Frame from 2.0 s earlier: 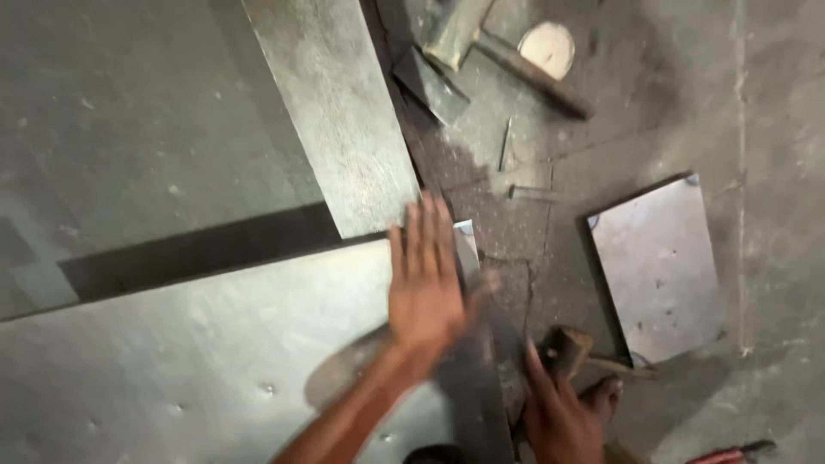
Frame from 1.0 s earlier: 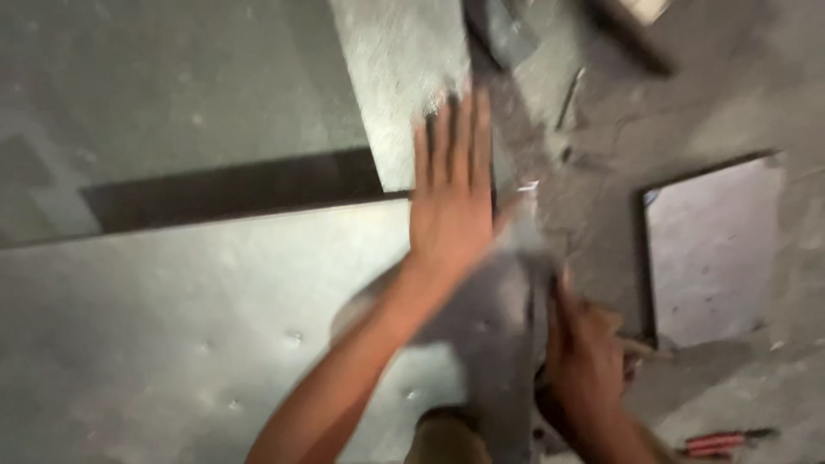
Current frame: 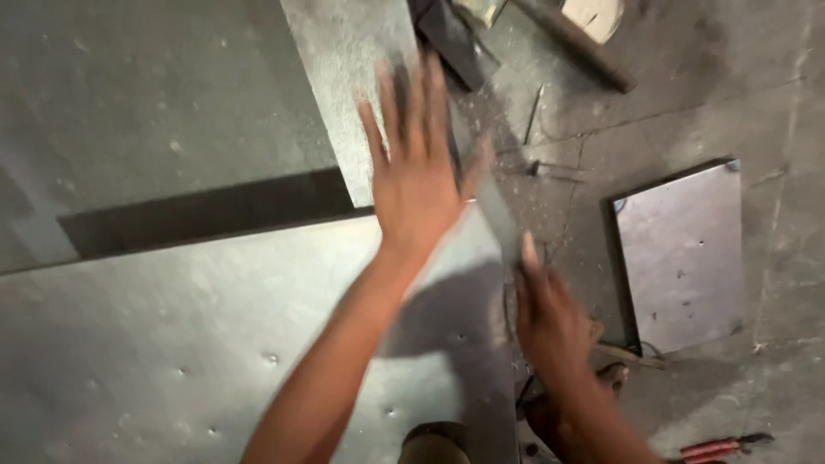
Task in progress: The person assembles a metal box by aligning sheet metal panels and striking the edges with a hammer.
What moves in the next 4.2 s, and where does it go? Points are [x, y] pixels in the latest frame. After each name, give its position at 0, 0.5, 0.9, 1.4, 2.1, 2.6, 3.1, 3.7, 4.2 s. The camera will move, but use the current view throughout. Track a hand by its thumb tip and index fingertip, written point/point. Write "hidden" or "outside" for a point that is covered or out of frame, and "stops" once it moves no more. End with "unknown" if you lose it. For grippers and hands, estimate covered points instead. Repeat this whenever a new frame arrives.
flat metal file with wooden handle: [507, 232] [502, 124] [586, 353] [594, 390] [527, 248] [519, 266] [574, 343] [573, 349] [527, 259]
left hand: [486, 145]/[427, 78] [371, 96]/[298, 47] [363, 190]/[331, 193] [361, 199]/[352, 224] [358, 207]/[353, 226] [357, 206]/[350, 223] [360, 207]/[357, 225] [361, 203]/[356, 219] [360, 196]/[353, 216]
right hand: [520, 287]/[528, 244] [503, 203]/[536, 147] [601, 435]/[595, 375] outside/[567, 366] [517, 304]/[520, 271] [502, 351]/[530, 275] [585, 420]/[564, 328] [582, 418]/[558, 334] [506, 336]/[538, 268]

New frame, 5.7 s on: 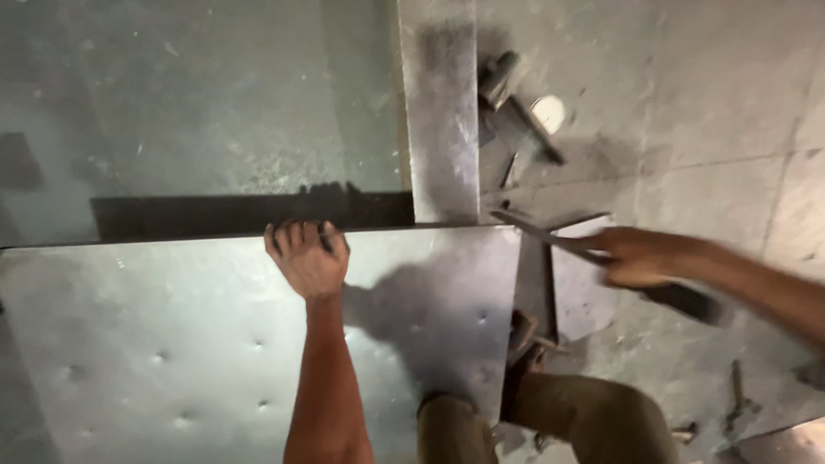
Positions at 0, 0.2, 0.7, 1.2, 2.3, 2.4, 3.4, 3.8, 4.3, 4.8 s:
flat metal file with wooden handle: [586, 253] [566, 249] [538, 242] [521, 225] [505, 261] [509, 278] [502, 282] [497, 255] [451, 264] [627, 302]
left hand: [325, 221]/[312, 220] [322, 224]/[312, 227] [323, 227]/[312, 230] [320, 229]/[309, 232] [323, 226]/[310, 230] [321, 225]/[309, 234] [291, 231]/[275, 241] [302, 232]/[284, 237] [305, 228]/[289, 240] [311, 217]/[297, 223]
right hand: [615, 280]/[554, 243] [588, 273]/[542, 240] [562, 265]/[530, 227] [524, 271]/[522, 223] [516, 303]/[505, 258] [530, 340]/[513, 288] [485, 337]/[509, 283] [456, 305]/[503, 266] [434, 294]/[464, 264] [596, 331]/[636, 318]

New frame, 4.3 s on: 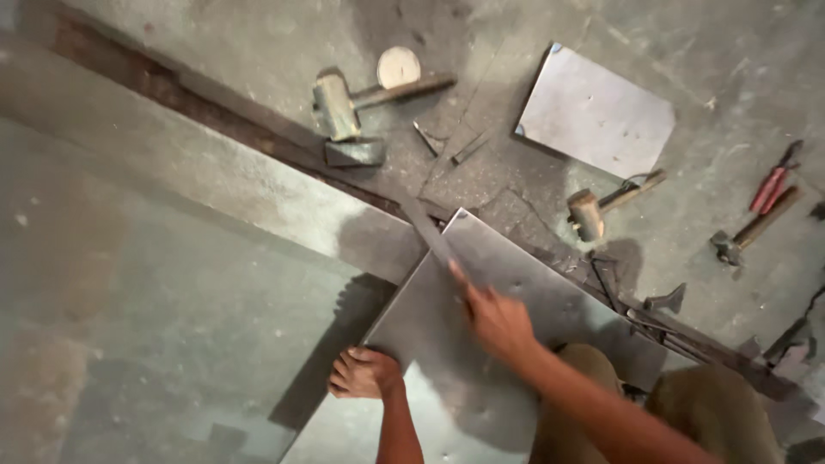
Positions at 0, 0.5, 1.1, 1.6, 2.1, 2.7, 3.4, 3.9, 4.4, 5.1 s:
flat metal file with wooden handle: [451, 264] [591, 175] [610, 394] [619, 330] [605, 373] [607, 328] [615, 316] [617, 314] [614, 299] [592, 348]
left hand: [347, 344]/[353, 351] [342, 337]/[344, 339] [498, 327]/[496, 302] [659, 253]/[667, 226] [630, 317]/[655, 269] [638, 275]/[662, 229] [660, 261]/[679, 221] [666, 255]/[689, 222] [659, 247]/[667, 201] [629, 287]/[624, 246]
right hand: [463, 295]/[458, 257] [592, 221]/[617, 175] [598, 409]/[620, 396] [603, 352]/[631, 343] [581, 393]/[599, 374] [580, 366]/[594, 352] [583, 347]/[604, 333] [592, 341]/[602, 327] [588, 336]/[599, 324] [568, 377]/[584, 362]

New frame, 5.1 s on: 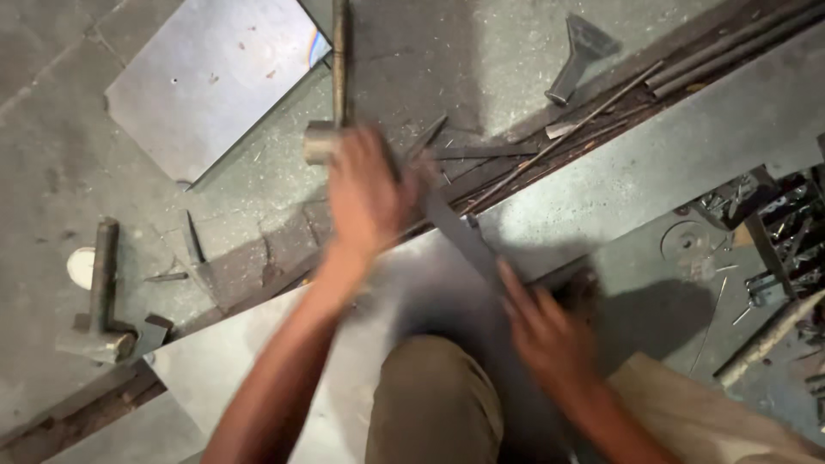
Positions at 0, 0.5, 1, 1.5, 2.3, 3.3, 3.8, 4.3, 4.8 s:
flat metal file with wooden handle: [482, 260] [470, 244] [475, 215] [421, 226] [558, 335] [471, 214] [463, 209] [501, 254] [514, 318]
left hand: [424, 156]/[369, 125] [410, 144]/[344, 106] [383, 106]/[312, 55] [327, 207]/[289, 189] [331, 210]/[311, 199] [326, 212]/[309, 201] stops
right hand: [511, 309]/[506, 277] [502, 295]/[492, 266] [494, 247]/[511, 203] [447, 271]/[432, 206] [554, 380]/[537, 298] [470, 273]/[481, 209] [454, 274]/[475, 206] [516, 317]/[503, 248] [499, 353]/[493, 277]

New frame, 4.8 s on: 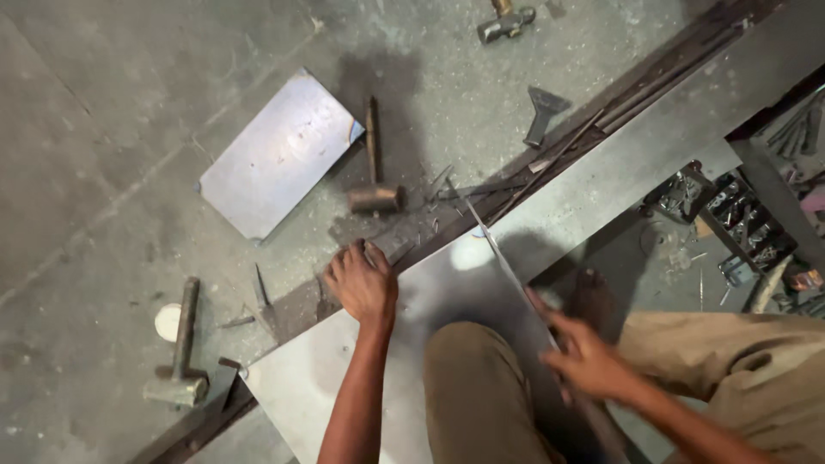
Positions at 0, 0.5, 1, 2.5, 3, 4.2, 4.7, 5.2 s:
flat metal file with wooden handle: [531, 303] [497, 283] [564, 210] [536, 226] [501, 223] [540, 189] [535, 209] [541, 260]
left hand: [372, 244]/[361, 242] [371, 245]/[364, 243] [451, 204]/[446, 207] [473, 205]/[472, 208] [467, 185]/[452, 198] [468, 180]/[454, 211] [474, 192]/[465, 217] [377, 243]/[367, 237]
right hand: [525, 333]/[510, 273] [496, 334]/[507, 269] [595, 224]/[557, 210] [546, 244]/[553, 230] [511, 250]/[517, 235] [558, 202]/[522, 181] [550, 242]/[532, 227] [534, 284]/[532, 230]

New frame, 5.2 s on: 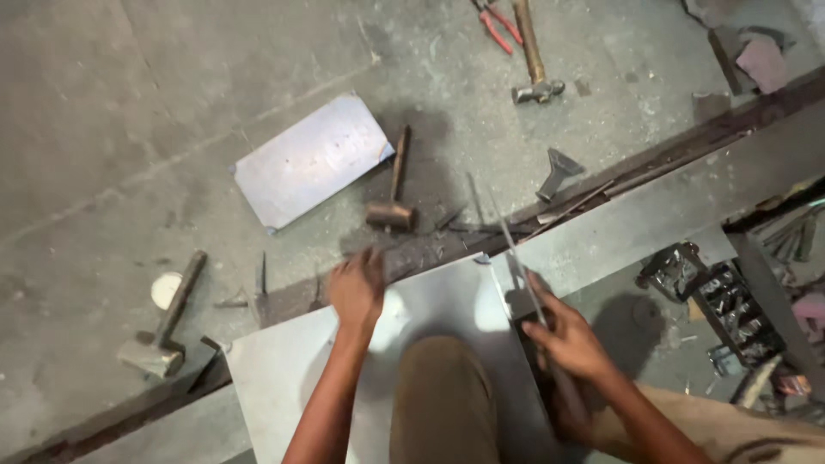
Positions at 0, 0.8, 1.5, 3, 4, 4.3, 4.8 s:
flat metal file with wooden handle: [535, 303] [487, 274] [491, 281] [514, 314] [462, 220] [192, 289] [237, 369]
left hand: [384, 254]/[376, 248] [370, 262]/[361, 274] [371, 261]/[363, 274] [374, 263]/[365, 279] outside outside outside
right hand: [524, 324]/[531, 273] [471, 305]/[500, 264] [511, 312]/[500, 286] [536, 350]/[523, 314] [460, 236]/[457, 205] [190, 308]/[176, 288] [237, 344]/[224, 332]

